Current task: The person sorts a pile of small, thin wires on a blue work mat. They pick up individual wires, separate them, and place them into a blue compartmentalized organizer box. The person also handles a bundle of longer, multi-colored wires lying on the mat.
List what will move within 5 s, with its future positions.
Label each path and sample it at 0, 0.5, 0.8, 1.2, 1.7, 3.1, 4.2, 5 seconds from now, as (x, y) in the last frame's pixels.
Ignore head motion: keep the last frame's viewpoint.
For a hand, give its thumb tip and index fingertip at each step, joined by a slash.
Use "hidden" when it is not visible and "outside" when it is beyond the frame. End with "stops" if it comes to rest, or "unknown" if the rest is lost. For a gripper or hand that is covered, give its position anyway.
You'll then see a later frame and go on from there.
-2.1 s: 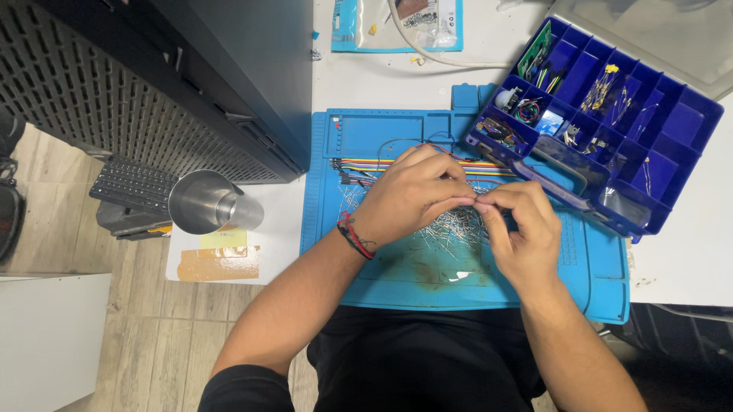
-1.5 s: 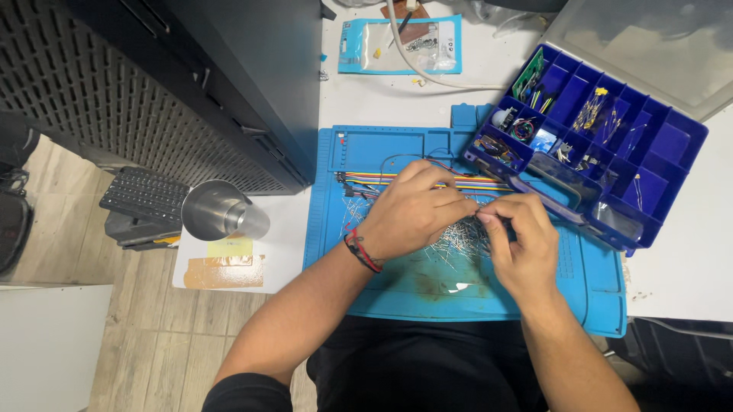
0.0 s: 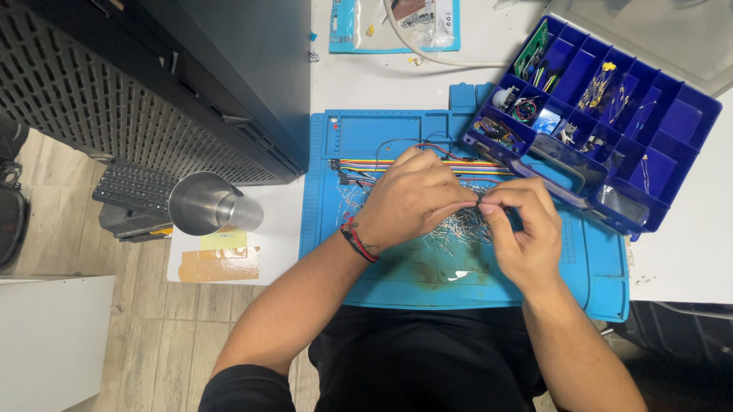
small thin silver wire: (479, 200) (608, 185) (669, 107) (650, 116) hidden hidden hidden hidden
small thin silver wire: hidden hidden hidden hidden hidden (442, 180) (453, 172) (459, 179)
left hand: (473, 201)/(472, 199) (469, 196)/(464, 196) (468, 195)/(465, 193) (468, 193)/(464, 192) (464, 189)/(462, 189) (435, 193)/(441, 178) (454, 194)/(458, 171) (453, 190)/(459, 185)
right hand: (485, 199)/(486, 200) (626, 172)/(626, 180) (699, 102)/(692, 103) (670, 104)/(672, 101) (696, 89)/(705, 57) (453, 191)/(451, 185) (459, 180)/(461, 160) (463, 185)/(466, 163)

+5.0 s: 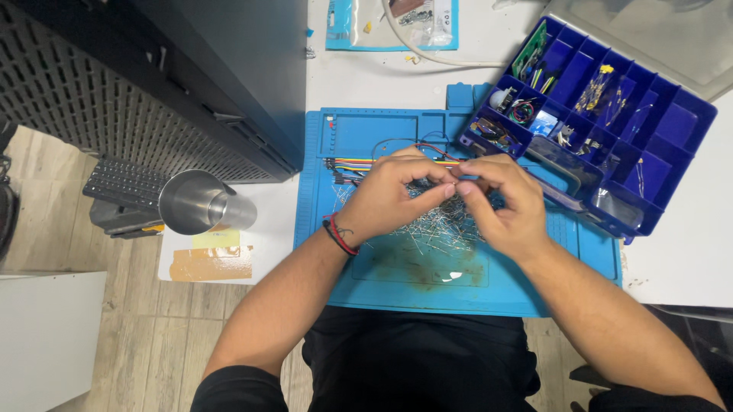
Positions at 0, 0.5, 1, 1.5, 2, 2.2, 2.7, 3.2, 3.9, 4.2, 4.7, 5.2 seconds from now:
small thin silver wire: (456, 179) (449, 159) (656, 97) hidden hidden hidden hidden hidden hidden hidden hidden hidden
small thin silver wire: hidden hidden hidden hidden hidden hidden (443, 206) (454, 191) (463, 186) (466, 184) stops
left hand: (450, 190)/(456, 185) (451, 186)/(458, 177) (443, 165)/(450, 161) (444, 164)/(447, 161) (441, 165)/(445, 160) (440, 165)/(444, 158) (439, 165)/(439, 161) (451, 201)/(452, 186) (456, 192)/(463, 187) (456, 186)/(465, 183) (459, 188)/(471, 185) (461, 193)/(469, 185)
right hand: (460, 185)/(464, 163) (445, 198)/(461, 152) (619, 119)/(690, 61) (633, 107)/outside (602, 195)/(648, 177) (516, 208)/(529, 188) (452, 209)/(453, 207) (458, 194)/(455, 190) (468, 185)/(466, 184) (467, 188)/(471, 182) stops

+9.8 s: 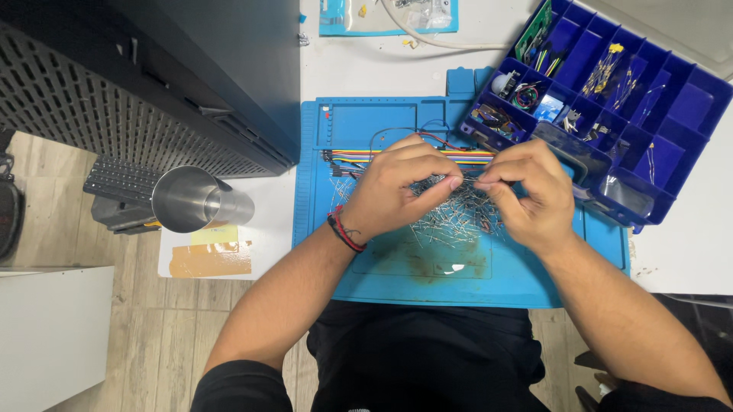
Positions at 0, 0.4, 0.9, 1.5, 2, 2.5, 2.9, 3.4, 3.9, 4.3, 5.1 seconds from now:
small thin silver wire: (470, 179) (472, 168) (469, 174) (467, 159) (492, 142) (662, 77) hidden hidden hidden hidden hidden
long thin bare wire: hidden hidden hidden hidden hidden hidden hidden hidden (438, 206) (433, 198) (445, 161)
left hand: (459, 181)/(464, 181) (454, 168)/(461, 164) (457, 176)/(459, 174) (454, 176)/(460, 177) (453, 170)/(462, 167) (444, 155)/(438, 166) (442, 153)/(435, 165) (404, 129)/(413, 144) (382, 141)/(387, 133) (380, 189)/(377, 187) (434, 167)/(435, 167)
right hand: (482, 176)/(482, 177) (486, 171)/(494, 162) (482, 169)/(480, 170) (458, 194)/(477, 145) (475, 185)/(513, 132) (644, 102)/(696, 43) (653, 93)/(728, 50) (477, 240)/(510, 206) (429, 212)/(466, 218) (429, 199)/(458, 207) (448, 160)/(448, 157)

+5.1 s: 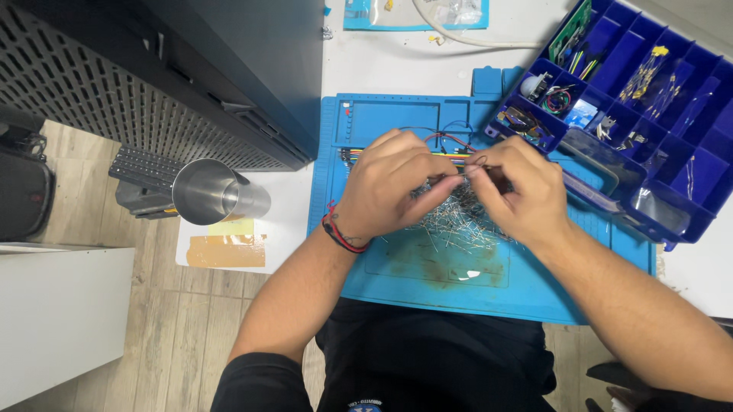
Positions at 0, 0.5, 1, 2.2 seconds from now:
long thin bare wire: (467, 166) (527, 165) (454, 174) (467, 169)
left hand: (456, 173)/(457, 173) (457, 219)/(471, 221) (444, 205)/(463, 192) (462, 178)/(478, 181)
right hand: (470, 165)/(470, 162) (576, 142)/(573, 140) (486, 174)/(484, 173) (488, 159)/(483, 157)

